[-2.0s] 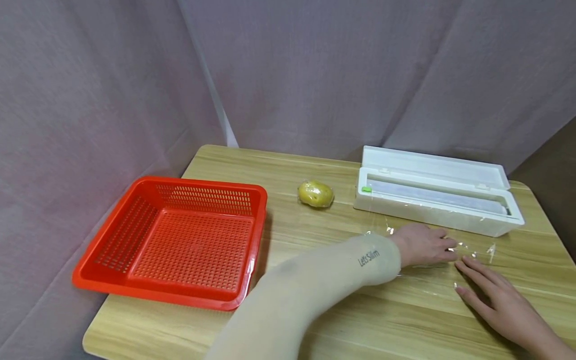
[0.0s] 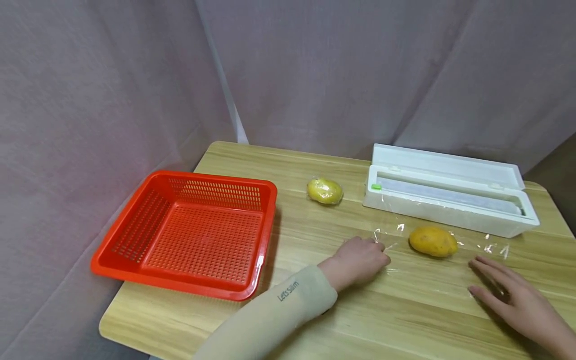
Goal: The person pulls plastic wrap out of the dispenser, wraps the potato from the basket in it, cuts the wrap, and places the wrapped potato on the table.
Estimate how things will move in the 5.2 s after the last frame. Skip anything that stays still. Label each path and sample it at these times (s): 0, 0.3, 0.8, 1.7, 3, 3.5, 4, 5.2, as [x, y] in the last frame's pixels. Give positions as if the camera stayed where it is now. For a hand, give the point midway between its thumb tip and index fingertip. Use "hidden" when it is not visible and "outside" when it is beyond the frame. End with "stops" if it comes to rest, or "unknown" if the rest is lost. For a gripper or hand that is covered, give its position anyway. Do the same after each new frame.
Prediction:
clear plastic wrap sheet: [439, 254] [440, 254] [439, 255] [439, 251] [436, 237] [437, 237] [438, 236] [444, 238]
left hand: [387, 263] [387, 263] [387, 261] [393, 250] [391, 216] [391, 215] [407, 222] [438, 236]
right hand: [478, 271] [484, 269] [480, 295] [488, 288] [492, 239] [489, 237] [489, 235] [496, 233]

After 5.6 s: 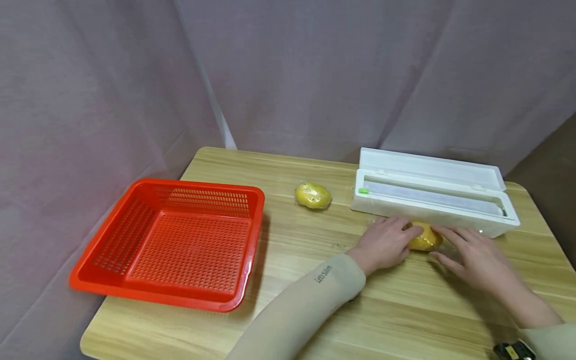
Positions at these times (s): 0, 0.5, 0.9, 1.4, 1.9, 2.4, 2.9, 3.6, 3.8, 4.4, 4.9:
orange-yellow potato: [421, 237] [420, 235] [422, 237] [426, 239] [428, 235] [427, 228] [429, 225] [431, 223] [431, 222] [433, 218] [432, 214]
clear plastic wrap sheet: [428, 237] [427, 236] [427, 237] [431, 238] [432, 234] [431, 227] [433, 224] [435, 222] [436, 221] [437, 217] [435, 214]
left hand: [423, 238] [423, 239] [424, 239] [428, 240] [430, 234] [430, 224] [430, 222] [430, 225] [431, 222] [434, 218] [436, 215]
right hand: [440, 240] [436, 238] [436, 240] [440, 241] [444, 239] [439, 231] [442, 228] [441, 225] [445, 221] [448, 220] [443, 217]

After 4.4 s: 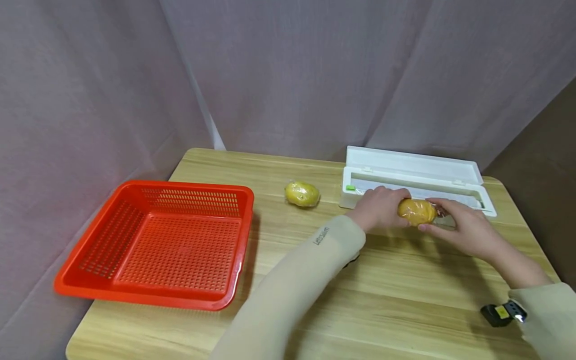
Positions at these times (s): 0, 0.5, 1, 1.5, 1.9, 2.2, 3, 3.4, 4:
orange-yellow potato: [417, 212] [415, 209] [416, 209] [416, 206] [416, 204] [415, 202] [419, 199] [426, 184] hidden
clear plastic wrap sheet: [420, 211] [418, 209] [418, 209] [420, 206] [420, 204] [418, 202] [422, 199] [428, 185] hidden
left hand: [418, 213] [419, 209] [421, 208] [415, 197] [414, 197] [414, 201] [415, 196] [420, 177] unknown
right hand: [430, 214] [425, 212] [428, 211] [426, 206] [428, 203] [429, 202] [431, 200] [437, 184] unknown

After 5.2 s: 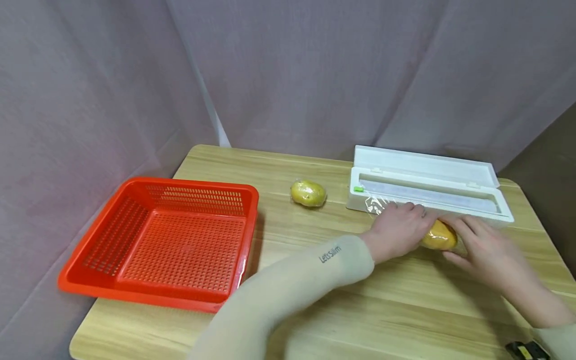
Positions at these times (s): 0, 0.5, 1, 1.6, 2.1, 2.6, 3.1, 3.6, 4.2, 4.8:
orange-yellow potato: [436, 235] [423, 234] [419, 233] [416, 232] stops
clear plastic wrap sheet: [436, 228] [427, 229] [422, 229] [418, 228] [417, 228] [412, 227] [411, 227] [406, 228] stops
left hand: [433, 227] [423, 228] [419, 225] [419, 229] [417, 224] [386, 201] [370, 192] stops
right hand: [449, 233] [436, 234] [430, 233] [427, 234] [428, 234] [428, 231] [425, 227] [409, 206] [378, 191] [365, 190]

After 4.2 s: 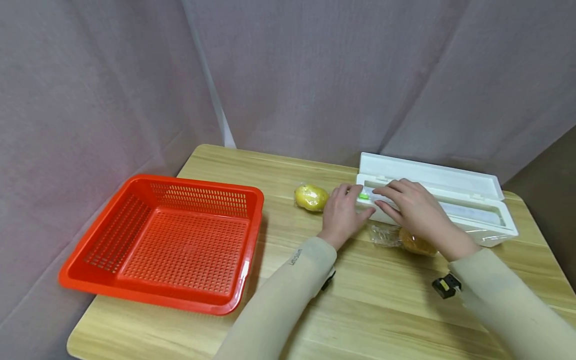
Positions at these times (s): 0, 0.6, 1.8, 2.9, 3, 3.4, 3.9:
green slide cutter: [364, 197] [362, 198] [395, 200] hidden hidden hidden [511, 228]
right hand: [383, 198] [370, 196] [402, 203] [498, 224] [502, 226] [510, 226] [500, 221]

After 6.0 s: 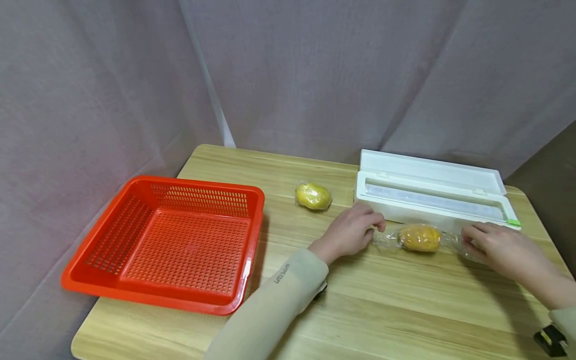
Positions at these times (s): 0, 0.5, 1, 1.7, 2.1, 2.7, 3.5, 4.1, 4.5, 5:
orange-yellow potato: [419, 238] [421, 240] [419, 235] [419, 233] [417, 233] [409, 238] [380, 254] [372, 253] stops
clear plastic wrap sheet: [422, 238] [421, 240] [422, 235] [423, 234] [421, 234] [412, 238] [376, 258] stops
left hand: [385, 230] [383, 236] [392, 230] [413, 235] [416, 231] [406, 235] [381, 246] [374, 247] stops
right hand: [474, 243] [467, 246] [465, 244] [439, 232] [435, 233] [426, 236] [396, 243] [408, 248] [408, 238] [404, 224]

